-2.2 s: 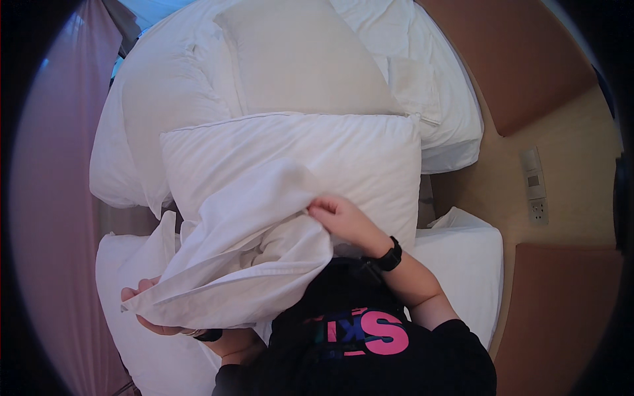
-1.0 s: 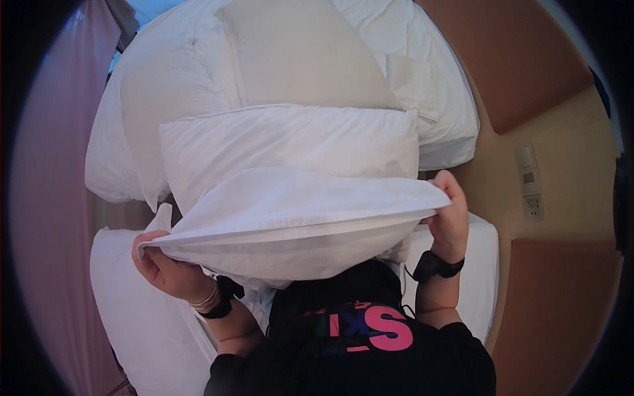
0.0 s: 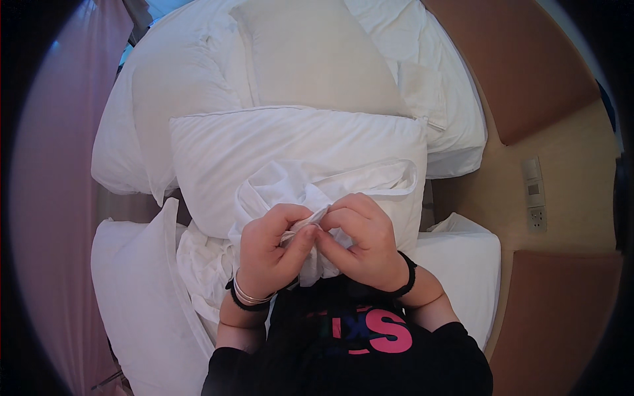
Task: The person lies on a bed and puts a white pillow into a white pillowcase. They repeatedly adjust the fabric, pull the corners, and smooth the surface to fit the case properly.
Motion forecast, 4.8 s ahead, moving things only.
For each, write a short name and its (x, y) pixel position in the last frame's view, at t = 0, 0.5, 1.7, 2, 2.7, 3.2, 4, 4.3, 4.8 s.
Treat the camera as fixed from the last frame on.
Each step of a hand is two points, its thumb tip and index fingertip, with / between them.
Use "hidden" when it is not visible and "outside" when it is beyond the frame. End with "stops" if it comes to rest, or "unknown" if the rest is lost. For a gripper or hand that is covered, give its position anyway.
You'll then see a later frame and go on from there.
white pillowcase: (302, 198) (297, 198) (318, 202) (321, 207) (321, 293) (311, 186) (317, 193) (315, 203) (318, 196)
left hand: (310, 227)/(308, 218) (311, 232)/(311, 222) (242, 217)/(237, 216) (127, 238)/(155, 235) (80, 259)/(93, 250) (204, 138)/(196, 140) (249, 257)/(253, 255) (185, 260)/(195, 260) (219, 250)/(213, 246)
right hand: (323, 231)/(332, 223) (327, 228)/(331, 210) (397, 184)/(400, 180) (506, 184)/(508, 184) (537, 211)/(540, 201) (422, 150)/(431, 139) (398, 264)/(392, 261) (456, 243)/(448, 240) (416, 249)/(421, 234)

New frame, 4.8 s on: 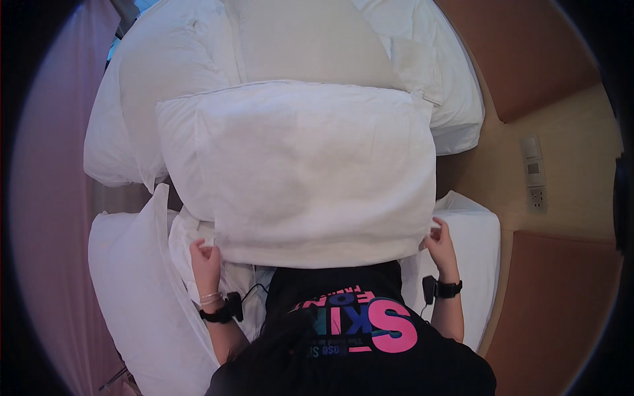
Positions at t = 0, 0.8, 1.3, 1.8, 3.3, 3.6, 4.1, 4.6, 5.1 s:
white pillowcase: (319, 178) (306, 171) (309, 170) (309, 173) (317, 183) (332, 180) (287, 153) (278, 175) (275, 175)
left hand: (212, 244)/(206, 238) (187, 109)/(188, 106) (203, 127)/(207, 114) (207, 113)/(203, 114) (206, 246)/(213, 239) (207, 245)/(203, 236) (264, 256)/(261, 239) (246, 244)/(246, 233) (249, 242)/(237, 234)
right hand: (426, 235)/(431, 219) (417, 118)/(411, 118) (410, 108)/(410, 94) (386, 110)/(389, 107) (425, 245)/(419, 246) (454, 236)/(457, 230) (250, 264)/(228, 231) (326, 85)/(336, 63) (280, 86)/(283, 66)

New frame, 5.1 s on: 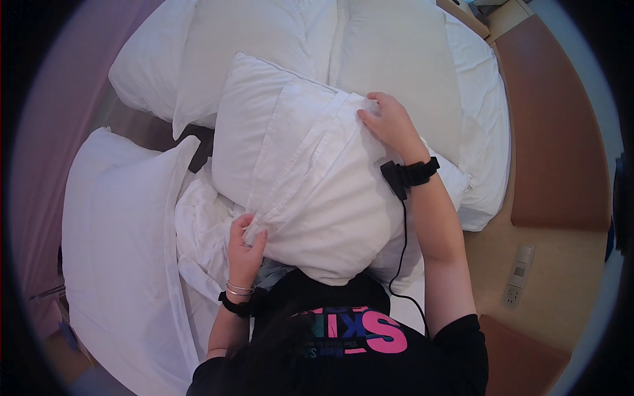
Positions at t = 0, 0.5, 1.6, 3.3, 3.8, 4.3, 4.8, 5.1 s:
white pillowcase: (322, 186) (323, 187) (322, 182) (407, 188) (408, 189) (398, 197) (405, 196) (395, 202)
left hand: (264, 233)/(255, 220) (252, 233)/(247, 239) (267, 225)/(264, 220) (304, 131)/(300, 128) (355, 249)/(350, 241) (341, 250)/(338, 228) (385, 272)/(396, 263) (345, 166)/(335, 150)
right hand: (364, 111)/(372, 95) (363, 96)/(361, 94) (339, 74)/(337, 69) (459, 247)/(473, 248) (379, 249)/(387, 236) (377, 260)/(380, 252) (397, 242)/(425, 205) (433, 233)/(437, 217)

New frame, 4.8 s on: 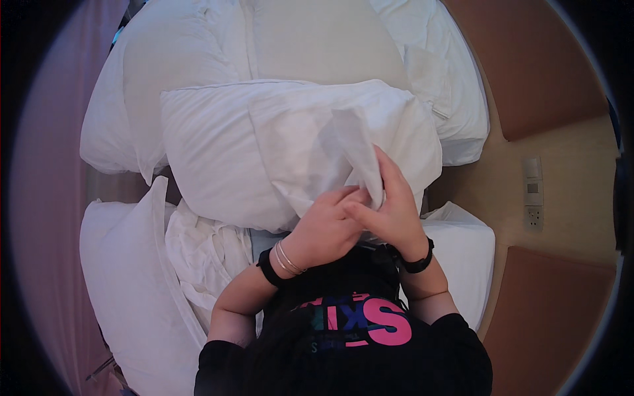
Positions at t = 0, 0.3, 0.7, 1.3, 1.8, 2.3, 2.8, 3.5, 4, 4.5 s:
white pillowcase: (342, 148) (344, 157) (357, 141) (315, 91) (326, 156) (319, 153) (317, 150) (317, 152) (320, 152) (271, 144)
left hand: (358, 230)/(365, 218) (282, 144)/(269, 134) (276, 83)/(290, 82) (114, 135)/(130, 112) (196, 211)/(204, 200) (247, 223)/(232, 212) (255, 180)/(236, 155) (257, 210)/(229, 183) (219, 225)/(214, 220) (222, 223)/(229, 211)
right hand: (349, 196)/(366, 149) (396, 174)/(396, 156) (402, 220)/(404, 198) (474, 134)/(473, 116) (458, 206)/(453, 196) (387, 211)/(398, 187) (405, 181)/(422, 159) (413, 207)/(423, 193) (443, 193)/(448, 183) (255, 244)/(238, 214)

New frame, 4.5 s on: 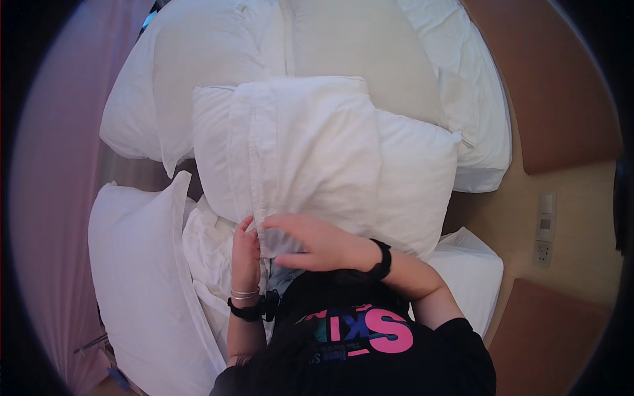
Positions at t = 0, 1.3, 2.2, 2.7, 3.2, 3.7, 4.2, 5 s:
white pillowcase: (307, 158) (330, 207) (333, 200) (346, 197) (351, 194) (353, 194) (351, 193) (347, 193)
left hand: (245, 229)/(252, 217) (237, 209)/(240, 197) (244, 212)/(234, 201) (330, 163)/(332, 144) (342, 155)/(345, 142) (341, 155)/(339, 146) (331, 159)/(323, 154) (299, 152)/(287, 154)
right hand: (281, 256)/(267, 224) (428, 240)/(428, 226) (400, 150)/(403, 133) (399, 170)/(400, 164) (401, 147)/(398, 142) (397, 152)/(403, 148) (402, 153)/(404, 152) (398, 182)/(404, 169)

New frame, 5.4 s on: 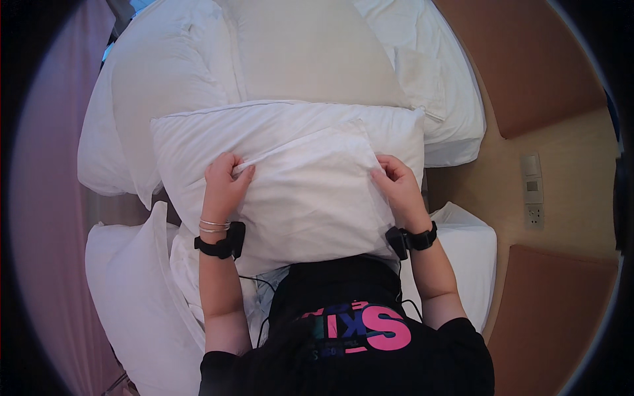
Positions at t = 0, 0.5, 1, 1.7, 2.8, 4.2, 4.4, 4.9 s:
white pillowcase: (309, 198) (307, 197) (309, 198) (311, 198) (300, 201) (317, 196) (319, 191) (323, 187)
left hand: (253, 168)/(243, 169) (265, 163)/(256, 159) (267, 166)/(258, 162) (265, 165)/(262, 163) (234, 249)/(234, 241) (242, 235)/(233, 228) (272, 224)/(252, 204) (326, 222)/(322, 188)
right hand: (372, 169)/(370, 161) (362, 145)/(362, 146) (363, 150)/(364, 150) (368, 150)/(372, 152) (375, 232)/(375, 219) (405, 235)/(401, 214) (415, 198)/(406, 183) (426, 146)/(434, 126)

